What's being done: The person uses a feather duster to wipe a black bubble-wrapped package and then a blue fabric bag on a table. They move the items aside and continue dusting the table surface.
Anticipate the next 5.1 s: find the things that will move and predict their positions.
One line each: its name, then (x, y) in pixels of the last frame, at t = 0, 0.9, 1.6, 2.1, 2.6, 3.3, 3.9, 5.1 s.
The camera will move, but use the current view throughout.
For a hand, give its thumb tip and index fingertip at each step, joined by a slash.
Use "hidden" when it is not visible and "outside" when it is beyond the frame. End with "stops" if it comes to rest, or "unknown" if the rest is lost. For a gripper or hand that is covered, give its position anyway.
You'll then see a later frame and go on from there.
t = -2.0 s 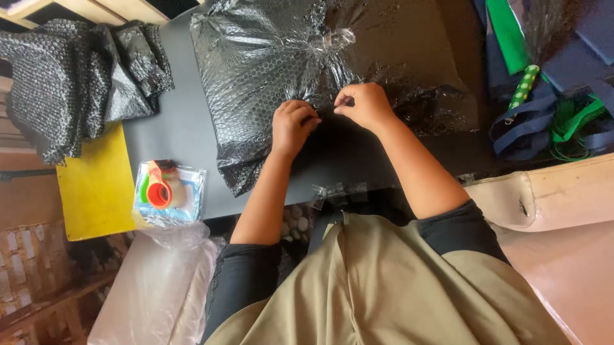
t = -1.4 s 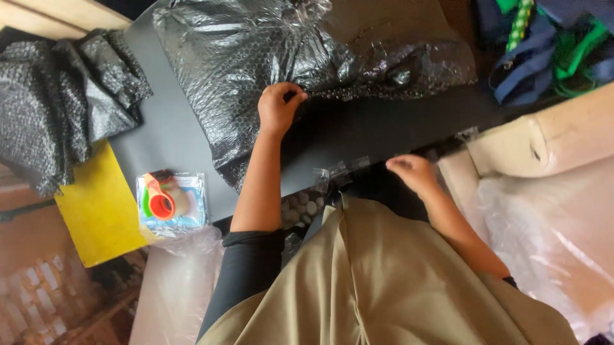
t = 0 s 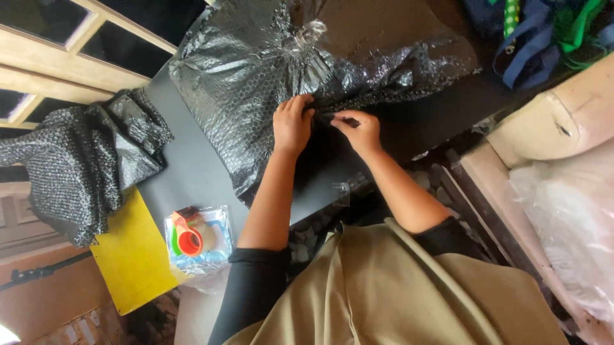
black bubble-wrapped package: (312, 58) (308, 46) (302, 46) (301, 55) (295, 77) (296, 80) (300, 74) (301, 87)
left hand: (315, 110)/(312, 99) (312, 110)/(309, 102) (305, 119)/(300, 109) (255, 204)/(249, 207) (281, 210)/(251, 192) (266, 171)/(264, 168) (254, 158)/(244, 164) (250, 159)/(241, 166)
right hand: (330, 121)/(335, 113) (334, 126)/(342, 129) (331, 103)/(319, 94) (313, 164)/(296, 152) (287, 171)/(272, 176) (263, 165)/(265, 172) (257, 149)/(255, 143) (368, 185)/(373, 184)

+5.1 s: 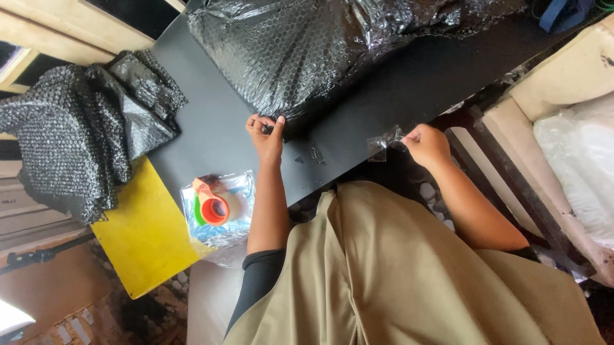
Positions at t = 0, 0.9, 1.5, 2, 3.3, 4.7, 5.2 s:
black bubble-wrapped package: (341, 34) (335, 10) (340, 5) (340, 9) outside outside outside
piece of clear tape: (386, 143) (277, 108) (281, 105) (284, 108) hidden hidden hidden
left hand: (281, 117)/(271, 126) (282, 119)/(272, 126) (283, 117)/(273, 124) (283, 118)/(273, 125) (411, 75)/(411, 35) outside outside
right hand: (404, 140)/(408, 140) (293, 114)/(286, 110) (290, 87)/(290, 91) (298, 111)/(283, 98) (491, 15)/outside outside outside

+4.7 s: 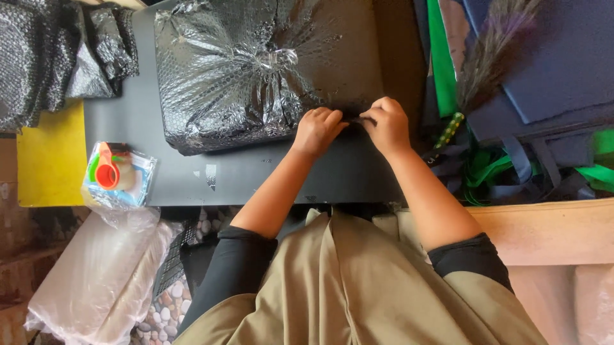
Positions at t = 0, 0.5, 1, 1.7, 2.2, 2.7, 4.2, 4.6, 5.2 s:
black bubble-wrapped package: (269, 69) (269, 72) (277, 103) (273, 88) (264, 76) (262, 69) (259, 55) (257, 61) (240, 78)
piece of clear tape: (311, 198) (311, 198) (311, 198) (304, 192) (301, 189) (351, 116) (363, 106) (359, 105) hidden
left hand: (344, 121)/(339, 119) (340, 115)/(337, 99) (334, 125)/(344, 97) (338, 118)/(342, 97) (337, 119)/(340, 99) (335, 122)/(337, 101) (354, 111)/(348, 101) (239, 91)/(224, 80) (165, 132)/(156, 138)
right hand: (364, 119)/(363, 116) (351, 125)/(370, 107) (363, 114)/(370, 109) (260, 216)/(267, 211) (308, 189)/(311, 183) (360, 119)/(365, 115) (357, 117)/(357, 96) (411, 77)/(414, 68) (338, 121)/(374, 106)

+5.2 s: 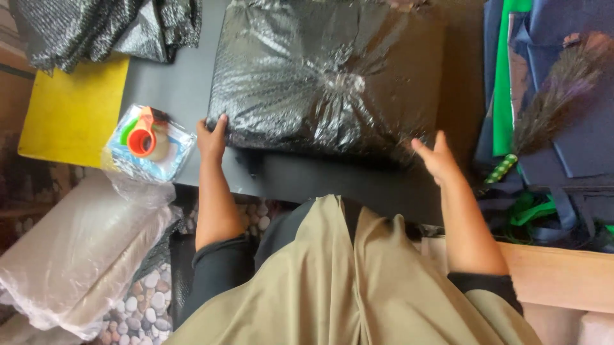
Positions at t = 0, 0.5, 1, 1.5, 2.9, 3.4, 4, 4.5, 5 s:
black bubble-wrapped package: (328, 79) (295, 89) stops
feather duster with green dotted handle: (549, 103) (549, 103) (549, 103) (546, 106) (253, 61) (270, 59) (361, 58) (349, 56) (397, 72)
left hand: (225, 114)/(209, 117) (218, 135)/(195, 112) (228, 142)/(214, 116) (226, 139)/(211, 116) (221, 138)/(200, 119) (221, 135)/(200, 117) (206, 119)/(193, 98) (239, 127)/(218, 104) (235, 126)/(218, 103)
right hand: (411, 141)/(442, 135) (285, 110)/(302, 69) (334, 87)/(346, 71) (488, 166)/(508, 175) (313, 110)/(310, 96) (330, 119)/(328, 105) (385, 139)/(395, 123) (369, 140)/(383, 128) (407, 159)/(419, 140)

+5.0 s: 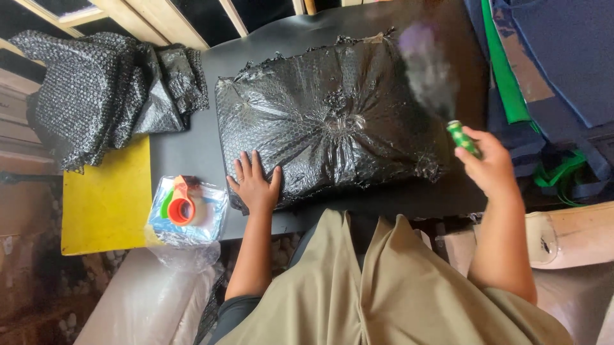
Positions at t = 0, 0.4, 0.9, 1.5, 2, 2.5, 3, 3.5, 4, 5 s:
black bubble-wrapped package: (326, 119) (326, 119) (326, 119) (326, 119) (343, 123) (339, 114) (336, 106) stops
feather duster with green dotted handle: (429, 75) (434, 93) (431, 88) (474, 81) (473, 71) (473, 71) (463, 80) (300, 171) (282, 169) (305, 160)
left hand: (278, 168)/(254, 151) (277, 167)/(254, 151) (276, 167)/(254, 151) (249, 175)/(235, 157) (198, 190)/(203, 183) (228, 149)/(209, 138) (255, 172)/(231, 155) (277, 170)/(253, 151) (276, 172)/(262, 156) (277, 174)/(260, 169)
right hand: (459, 151)/(464, 131) (494, 176)/(496, 157) (492, 165)/(492, 147) (483, 157)/(489, 144) (486, 155)/(473, 150) (440, 138)/(466, 98) (474, 153)/(481, 149) (378, 176)/(364, 151) (363, 172)/(354, 158) (396, 164)/(386, 153)

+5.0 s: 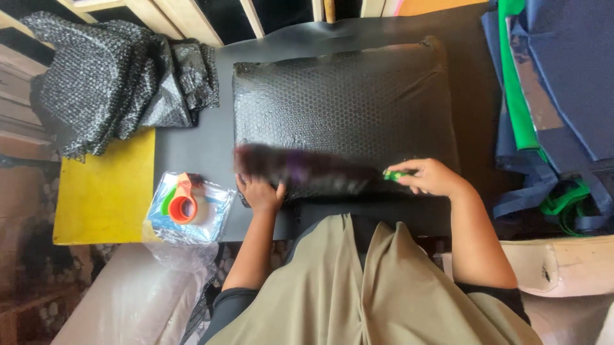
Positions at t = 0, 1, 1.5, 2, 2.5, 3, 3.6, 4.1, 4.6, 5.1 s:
black bubble-wrapped package: (343, 117) (343, 117) (343, 117) (343, 117) (340, 124) (358, 136) (285, 242) outside outside hidden
feather duster with green dotted handle: (315, 170) (335, 147) (388, 145) (392, 131) (382, 143) (458, 81) stops
left hand: (283, 180)/(266, 174) (290, 198)/(264, 162) (288, 193)/(264, 161) (289, 192)/(264, 162) (243, 147)/(219, 148) (265, 191)/(259, 204) outside outside (282, 287)/(273, 277) (405, 193)/(398, 182)
right hand: (405, 181)/(396, 170) (423, 176)/(417, 164) (465, 198)/(463, 186) (473, 196)/(473, 183) (473, 189)/(470, 179) (473, 108)/(473, 103) (375, 164)/(381, 153) (277, 315)/(271, 295) (378, 247)/(375, 236) (504, 143)/(547, 115)

